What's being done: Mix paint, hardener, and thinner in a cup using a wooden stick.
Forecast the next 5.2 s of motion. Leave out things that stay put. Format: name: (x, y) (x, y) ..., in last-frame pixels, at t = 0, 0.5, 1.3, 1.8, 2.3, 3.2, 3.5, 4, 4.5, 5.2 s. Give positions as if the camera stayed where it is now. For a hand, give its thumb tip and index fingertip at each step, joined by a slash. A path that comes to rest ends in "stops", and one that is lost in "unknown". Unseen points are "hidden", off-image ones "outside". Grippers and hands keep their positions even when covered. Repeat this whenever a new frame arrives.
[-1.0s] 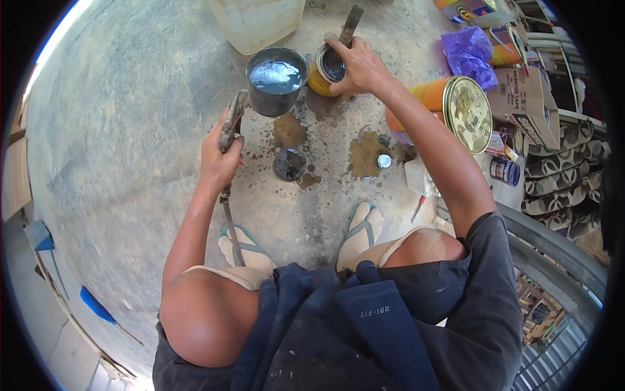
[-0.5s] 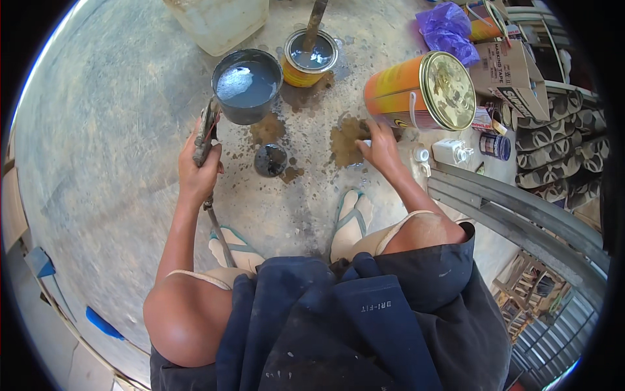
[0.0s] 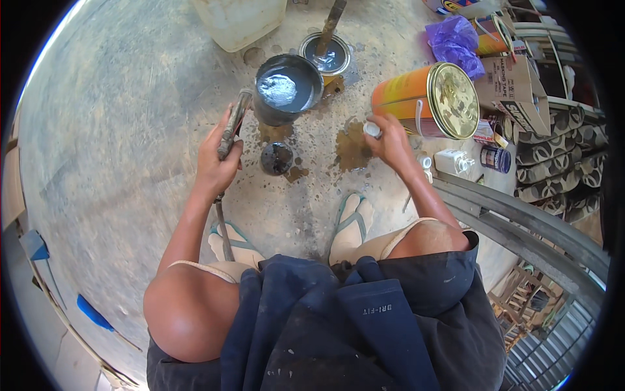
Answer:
spray gun with black paint cup: (275, 100) (294, 103) (286, 103) (270, 98) (244, 95) (293, 101) (295, 102) (293, 103) (286, 101) (228, 91)
small white measuring cap: (372, 129) (330, 61) (296, 77) (357, 92) (319, 122) stops
wooden stirring stick: (330, 27) (330, 27) (330, 27) (330, 27) (326, 26) (399, 37) (340, 47) (306, 45) (326, 38) (366, 34)
left hand: (235, 146)/(236, 110) (249, 147)/(248, 108) (246, 146)/(243, 105) (229, 144)/(228, 107) (215, 150)/(211, 112) (253, 144)/(255, 107) (255, 144)/(255, 105) (253, 145)/(252, 105) (247, 145)/(245, 105) (208, 146)/(201, 111)
right hand: (369, 134)/(371, 118) (351, 75)/(337, 40) (326, 84)/(299, 60) (356, 102)/(358, 85) (324, 26)/(341, 20) (465, 27)/(463, 28) (380, 39)/(390, 17) (345, 50)/(357, 23) (367, 26)/(377, 10) (379, 20)/(390, 26)

